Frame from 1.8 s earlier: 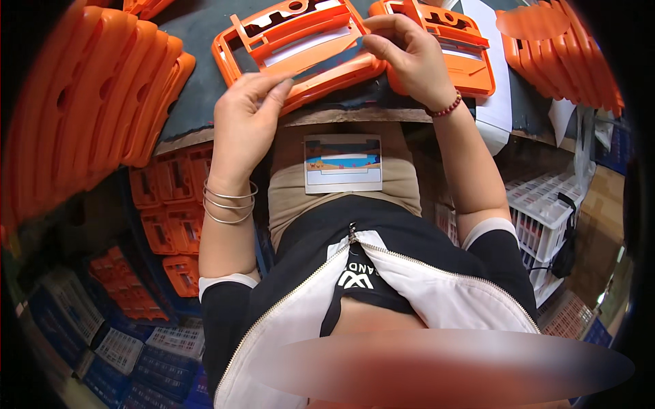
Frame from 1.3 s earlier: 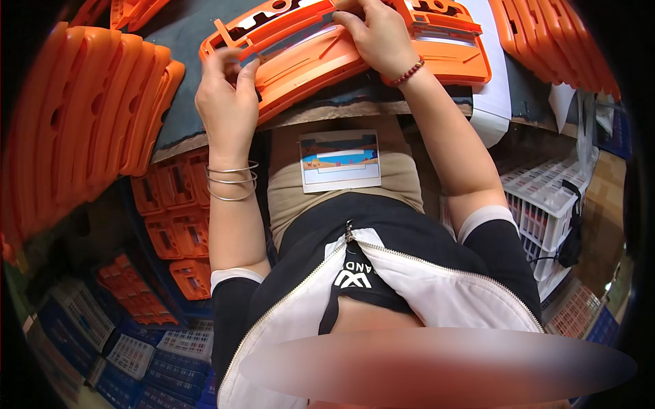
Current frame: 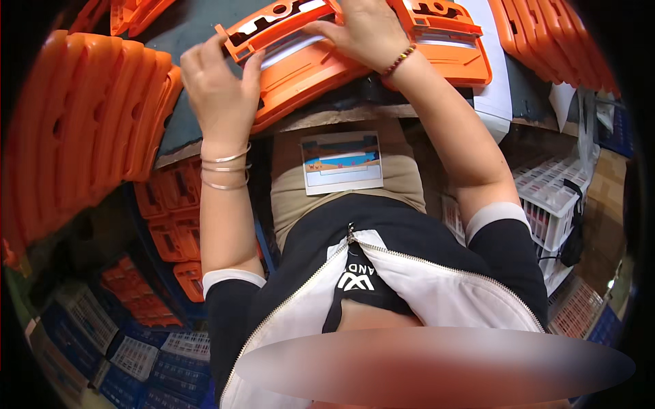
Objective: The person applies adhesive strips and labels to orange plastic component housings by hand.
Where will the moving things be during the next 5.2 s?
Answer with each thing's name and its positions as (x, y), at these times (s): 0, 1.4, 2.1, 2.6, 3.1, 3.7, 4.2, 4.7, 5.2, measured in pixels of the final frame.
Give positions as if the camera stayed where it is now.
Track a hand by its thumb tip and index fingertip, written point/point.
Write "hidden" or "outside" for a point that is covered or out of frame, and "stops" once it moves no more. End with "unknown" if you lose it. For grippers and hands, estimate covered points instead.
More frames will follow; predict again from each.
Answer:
left hand: (256, 56)/(227, 38) (244, 73)/(236, 82) (241, 64)/(215, 72) (250, 67)/(241, 72) (242, 64)/(234, 69) (243, 63)/(235, 67) (245, 68)/(228, 71) (244, 66)/(236, 73) (240, 67)/(234, 72)
right hand: (314, 23)/outside (324, 33)/(336, 22) (334, 19)/(345, 17) (334, 20)/(345, 17) (329, 22)/(340, 19) (329, 19)/(340, 19) (329, 22)/(338, 14) (331, 18)/(340, 18) (335, 20)/(343, 16)

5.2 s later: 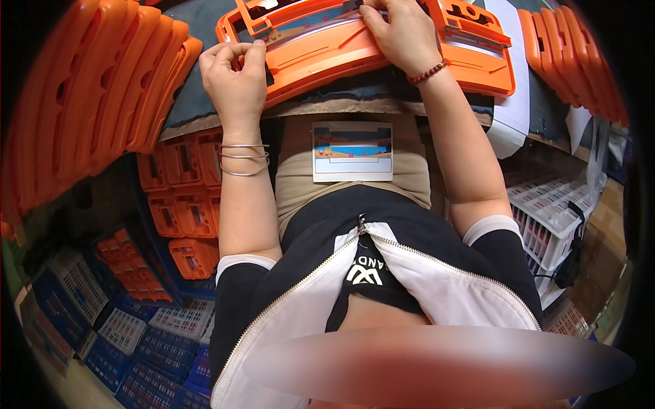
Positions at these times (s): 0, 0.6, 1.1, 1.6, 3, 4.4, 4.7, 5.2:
orange plastic housing: (307, 39) (307, 39) (307, 39) (307, 39) (307, 39) outside (459, 21) (444, 33)
orange plastic housing: (466, 46) (466, 46) (466, 46) (466, 46) (466, 46) (466, 46) (466, 46) (453, 57)
blue printed sticker strip: (309, 21) (310, 25) (310, 21) (310, 20) (308, 20) outside hidden hidden
left hand: (260, 44)/(253, 49) (267, 46)/(258, 50) (260, 41)/(252, 42) (261, 40)/(255, 44) (261, 39)/(255, 45) (258, 12)/outside outside (391, 29)/(357, 8)
right hand: (365, 9)/(373, 6) (365, 8)/(371, 8) (364, 8)/(371, 8) (362, 8)/(371, 7) (361, 7)/(370, 7) (552, 47)/(541, 18) (533, 63)/(518, 50) (497, 66)/(497, 53)

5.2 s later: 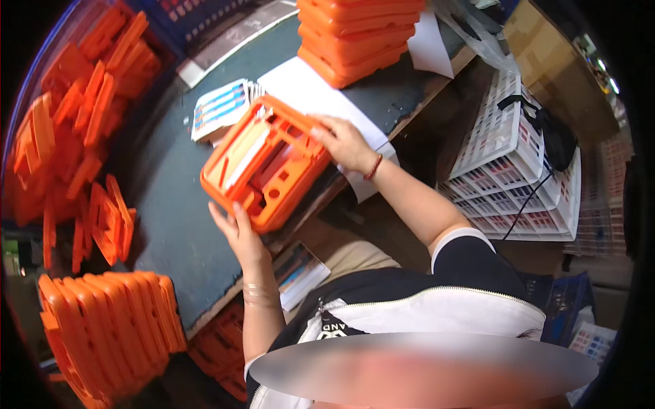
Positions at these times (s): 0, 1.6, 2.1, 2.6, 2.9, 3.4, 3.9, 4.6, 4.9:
orange plastic housing: (264, 158) outside hidden hidden hidden hidden hidden hidden hidden
orange plastic housing: (274, 176) outside hidden hidden hidden hidden hidden hidden hidden
stack of orange housings: (107, 332) (107, 332) (107, 332) (107, 332) (107, 332) (107, 332) (107, 332) (118, 315) (120, 300)
orange plastic housing: (104, 223) (104, 223) (104, 223) (104, 223) (105, 229) (166, 212) (179, 188) stops
orange plastic housing: (122, 217) (122, 217) (122, 217) (122, 217) (118, 206) (177, 208) (192, 186) stops
left hand: (230, 205)/(214, 200) outside outside (195, 195)/(179, 185) (139, 222)/(127, 217) (218, 217)/(215, 203) (177, 314)/(163, 334) (185, 303)/(171, 325) (180, 291)/(170, 310)
right hand: (311, 131)/(306, 118) outside outside (230, 114)/(224, 111) (166, 183)/(167, 177) (193, 167)/(192, 176) (186, 126)/(187, 114) (69, 296)/(45, 309) (64, 277)/(45, 286)

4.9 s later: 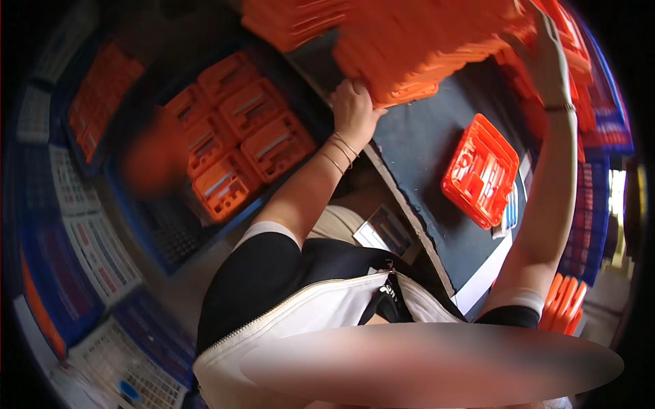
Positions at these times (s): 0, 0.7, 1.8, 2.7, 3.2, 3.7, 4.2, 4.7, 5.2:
white sticker sheet: (383, 233) (383, 233) (383, 233) (383, 233) (383, 233) (383, 233) (376, 243) (396, 237) (376, 247)
stack of orange housings: (420, 43) (429, 13) (475, 57) stops
orange plastic housing: (483, 170) (483, 170) (483, 173) (429, 152) (434, 160) (436, 184) stops
orange plastic housing: (476, 176) (476, 176) (477, 186) (466, 230) (455, 242) (466, 243) stops
blue printed sticker strip: hidden hidden hidden hidden hidden hidden (378, 242) (392, 238) (442, 291)
left hand: (383, 110)/(365, 87) (401, 64)/(383, 41) (446, 179)/(458, 166) (435, 164)/(435, 142) (434, 154)/(457, 141) (447, 177)/(467, 189) (361, 243)/(356, 235) (385, 247)/(384, 245) (356, 230)/(348, 231)
right hand: (509, 28)/(521, 1) outside (496, 212)/(501, 210) (473, 252)/(489, 239) (471, 246)/(476, 241) (476, 242)/(484, 230) (375, 253)/(382, 242) (388, 253)/(391, 247) (460, 304)/(458, 298)

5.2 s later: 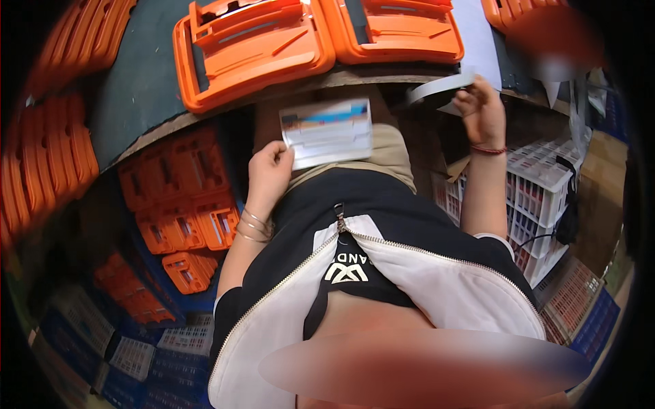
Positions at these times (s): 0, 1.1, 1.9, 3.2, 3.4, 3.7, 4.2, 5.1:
white sticker sheet: (326, 132) (332, 132) (332, 132) (332, 132) (332, 132) (332, 132) (331, 130) (448, 133)
blue printed sticker strip: (440, 86) (416, 34) (408, 23) (399, 12) (405, 12) stops
blue printed sticker strip: (325, 116) (326, 116) (326, 116) (326, 116) (326, 116) (326, 116) (324, 116) (446, 126)
left hand: (290, 149)/(288, 155) (400, 42)/(393, 39) (374, 22)/(369, 16) (368, 12)/outside (384, 7)/outside (354, 17)/(361, 3) (318, 143)/(312, 135) (438, 142)/(441, 138)
right hand: (475, 80)/(465, 77) (437, 32)/(438, 17) (445, 26)/(445, 19) (437, 15)/(446, 18) (433, 7)/(455, 6) (451, 18)/(457, 7) (344, 138)/(336, 119) (449, 144)/(449, 137)

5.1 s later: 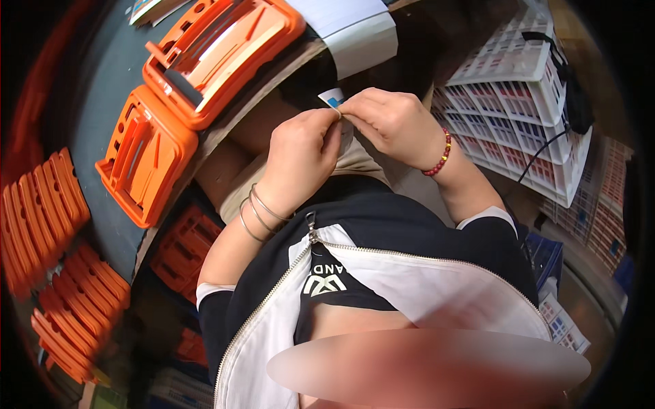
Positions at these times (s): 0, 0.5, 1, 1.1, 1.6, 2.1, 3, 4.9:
white sticker sheet: (337, 110) (384, 107) hidden hidden hidden hidden hidden hidden
blue printed sticker strip: (334, 102) (419, 75) (398, 27) (306, 78) (174, 152) (147, 154) (143, 147) (136, 149)
left hand: (337, 125)/(337, 118) (351, 109)/(350, 116) (371, 59)/(375, 74) (324, 49)/(338, 61) (186, 179)/(186, 159) (139, 186)/(136, 186) (127, 175)/(115, 179) (346, 84)/(332, 65)
right hand: (348, 119)/(344, 112) (440, 68)/(432, 67) (419, 67)/(415, 63) (348, 108)/(343, 106) (174, 130)/(166, 127) (153, 115)/(154, 108) (149, 113)/(149, 94) (344, 33)/(338, 22)

